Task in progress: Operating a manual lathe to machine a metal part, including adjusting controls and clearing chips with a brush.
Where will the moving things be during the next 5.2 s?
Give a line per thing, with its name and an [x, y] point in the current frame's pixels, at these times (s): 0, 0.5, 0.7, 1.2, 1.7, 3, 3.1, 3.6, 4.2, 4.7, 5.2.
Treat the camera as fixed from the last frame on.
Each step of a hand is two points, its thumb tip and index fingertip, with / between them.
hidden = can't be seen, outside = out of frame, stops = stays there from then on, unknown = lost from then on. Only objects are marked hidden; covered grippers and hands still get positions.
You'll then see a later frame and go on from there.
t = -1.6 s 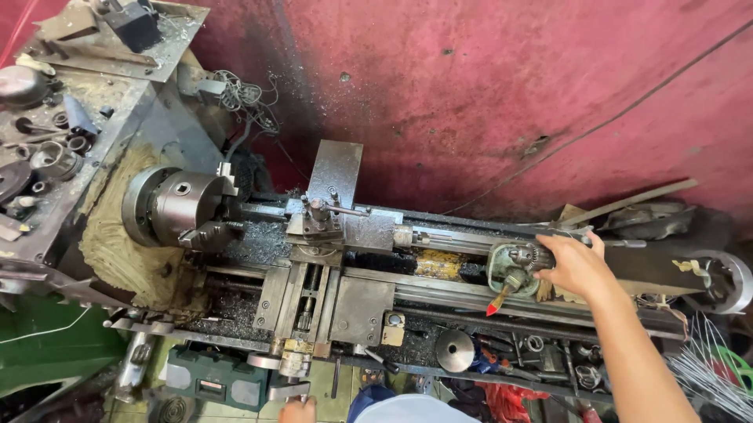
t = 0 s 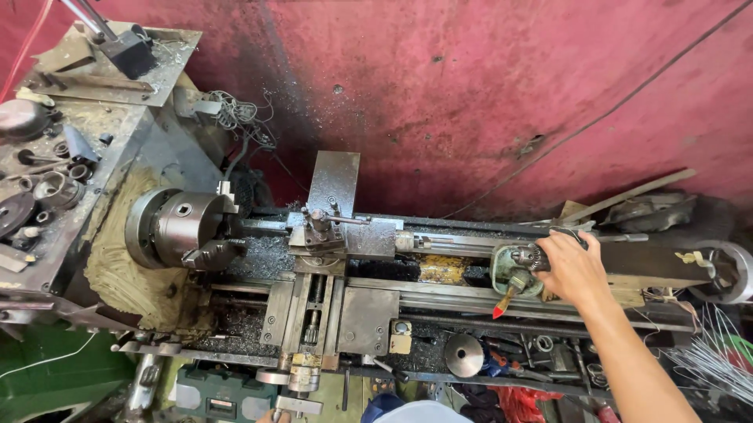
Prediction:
red-handled brush: [505, 301] [505, 301] [505, 301] [505, 301] [505, 301] [505, 300] [505, 300] [515, 299] [545, 300] [550, 303] [509, 305]
right hand: [539, 275]/[539, 243] [542, 275]/[541, 240] [543, 276]/[543, 238] [536, 277]/[539, 243] [516, 299]/[521, 279] [505, 320]/[499, 302] [504, 319]/[498, 300] [513, 305]/[513, 291] [543, 309]/[544, 299] [550, 309]/[551, 302] [523, 308]/[522, 304]

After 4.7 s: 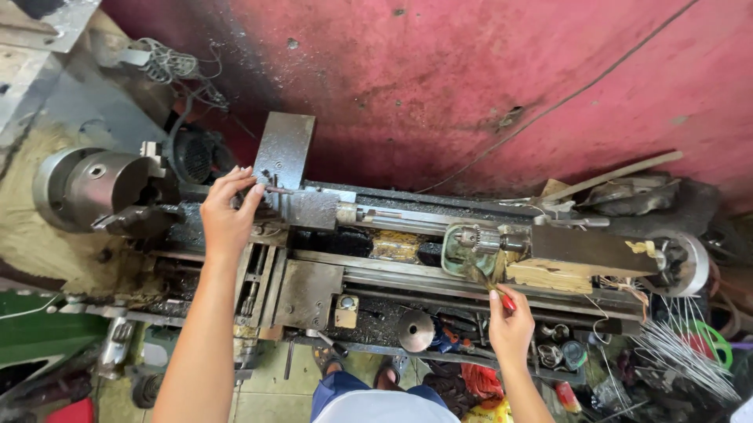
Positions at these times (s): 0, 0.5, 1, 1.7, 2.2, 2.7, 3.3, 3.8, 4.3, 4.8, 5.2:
red-handled brush: [495, 289] [449, 290] [328, 291] [256, 300] [275, 295] [272, 295] [263, 286] [248, 281] [242, 275] [223, 304] [212, 292]
steel lathe chuck: [106, 193] [106, 193] [106, 193] [106, 193] [106, 193] [107, 193] [115, 192] [109, 191] [97, 190] [138, 198] [138, 197]
left hand: [260, 186]/[257, 180] [257, 188]/[259, 180] [251, 196]/[257, 183] [251, 196]/[258, 183] [175, 215]/[178, 203] [112, 213]/[129, 236] [120, 217]/[133, 230] [113, 214]/[131, 229] [86, 184]/[102, 207] [145, 252]/[170, 254] [149, 248]/[169, 249]
right hand: [495, 295]/[498, 288] [463, 294]/[464, 289] [332, 292]/[335, 281] [257, 310]/[258, 296] [275, 309]/[274, 293] [274, 312]/[273, 295] [263, 298]/[263, 283] [250, 296]/[248, 281] [245, 290]/[240, 274] [229, 315]/[222, 307] [222, 306]/[211, 297]

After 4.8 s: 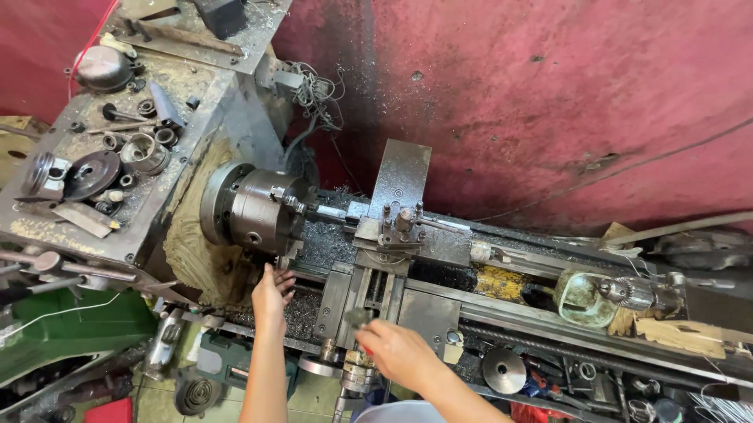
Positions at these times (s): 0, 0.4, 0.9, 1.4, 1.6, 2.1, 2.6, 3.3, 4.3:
red-handled brush: [362, 330] [346, 315] [341, 314] [340, 290] [333, 311] [361, 290] [364, 304] [393, 315] [399, 320]
left hand: [268, 266]/[287, 269] [272, 262]/[287, 264] [273, 265]/[283, 266] [256, 248]/[270, 260] [258, 227]/[270, 244] [260, 214]/[271, 236] [258, 264]/[268, 268] [292, 257]/[304, 254] [286, 261]/[292, 252]
right hand: [366, 343]/[358, 333] [353, 331]/[343, 320] [343, 316]/[336, 306] [351, 316]/[334, 299] [345, 330]/[328, 318] [369, 318]/[355, 300] [369, 329]/[358, 318] [399, 331]/[392, 317] [400, 337]/[395, 319]

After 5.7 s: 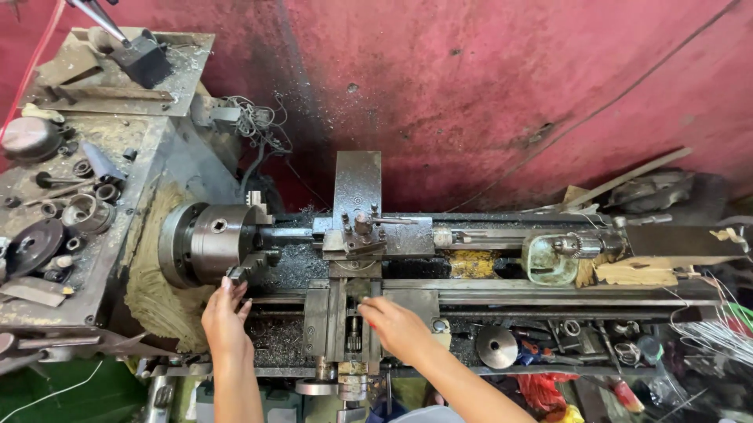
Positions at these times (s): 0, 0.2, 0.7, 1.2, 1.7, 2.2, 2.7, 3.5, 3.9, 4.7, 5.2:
red-handled brush: [362, 305] [356, 320] [369, 299] [360, 309] [338, 322] [328, 312] [379, 311] [392, 316] [393, 329] [388, 332] [381, 311]
left hand: [225, 281]/[235, 280] [225, 281]/[234, 281] [228, 279]/[236, 277] [246, 223]/[252, 238] [242, 284]/[241, 277] [258, 294]/[266, 290] [249, 294]/[263, 295] [253, 246]/[245, 245] [258, 312]/[267, 309] [250, 295]/[260, 290] [249, 292]/[262, 286]
right hand: [371, 324]/[359, 311] [362, 328]/[352, 320] [364, 311]/[357, 299] [362, 320]/[356, 306] [353, 337]/[336, 330] [340, 326]/[323, 318] [378, 322]/[372, 308] [395, 329]/[387, 315] [398, 342]/[390, 327] [397, 350]/[385, 339] [386, 323]/[377, 309]

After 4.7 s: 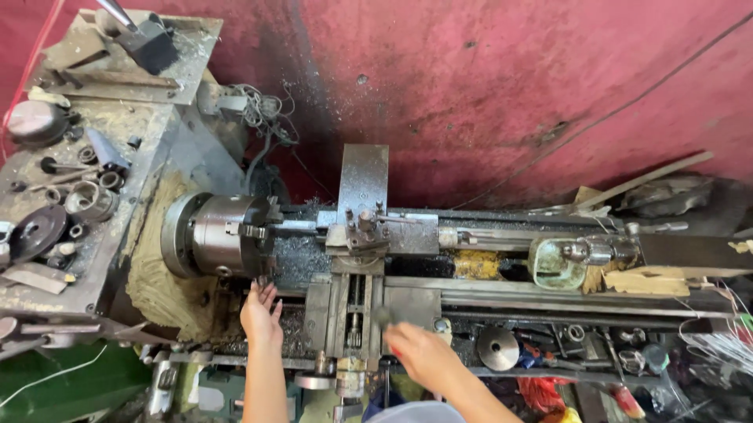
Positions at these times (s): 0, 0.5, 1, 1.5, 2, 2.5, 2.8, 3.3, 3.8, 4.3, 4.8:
red-handled brush: [388, 331] [382, 311] [384, 351] [387, 351] [387, 349] [388, 350] [388, 351] [390, 352] [391, 351] [376, 320] [377, 326]
left hand: [252, 288]/[263, 283] [252, 284]/[265, 279] [255, 286]/[266, 281] [252, 286]/[265, 281] [251, 288]/[263, 281] [226, 246]/[218, 264] [237, 214]/[223, 245] [233, 220]/[221, 245] [233, 220]/[220, 246] [238, 214]/[227, 247] [239, 236]/[234, 223]
right hand: [397, 350]/[385, 339] [387, 322]/[378, 308] [395, 367]/[381, 355] [396, 368]/[384, 354] [394, 364]/[383, 348] [396, 365]/[384, 348] [396, 365]/[384, 349] [396, 365]/[384, 349] [400, 366]/[387, 351] [385, 341]/[375, 325] [385, 346]/[376, 329]

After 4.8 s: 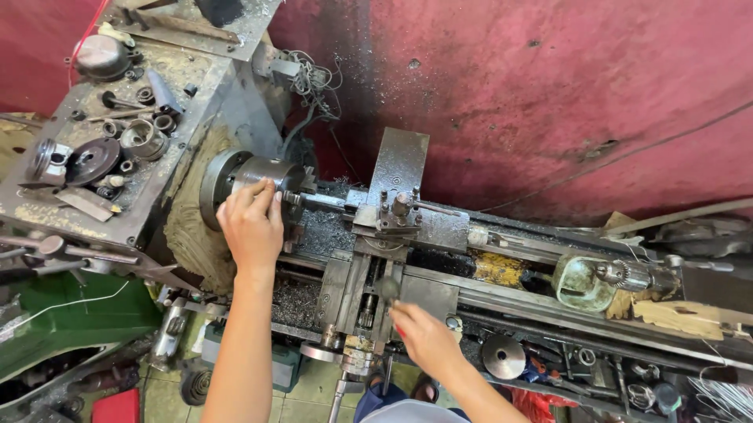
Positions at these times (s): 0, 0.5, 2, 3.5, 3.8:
red-handled brush: [393, 309] [392, 317] [364, 293] [332, 348] [367, 289]
right hand: [398, 330]/[392, 312] [401, 334]/[390, 318] [369, 315]/[358, 300] [341, 354]/[337, 352] [373, 305]/[363, 293]

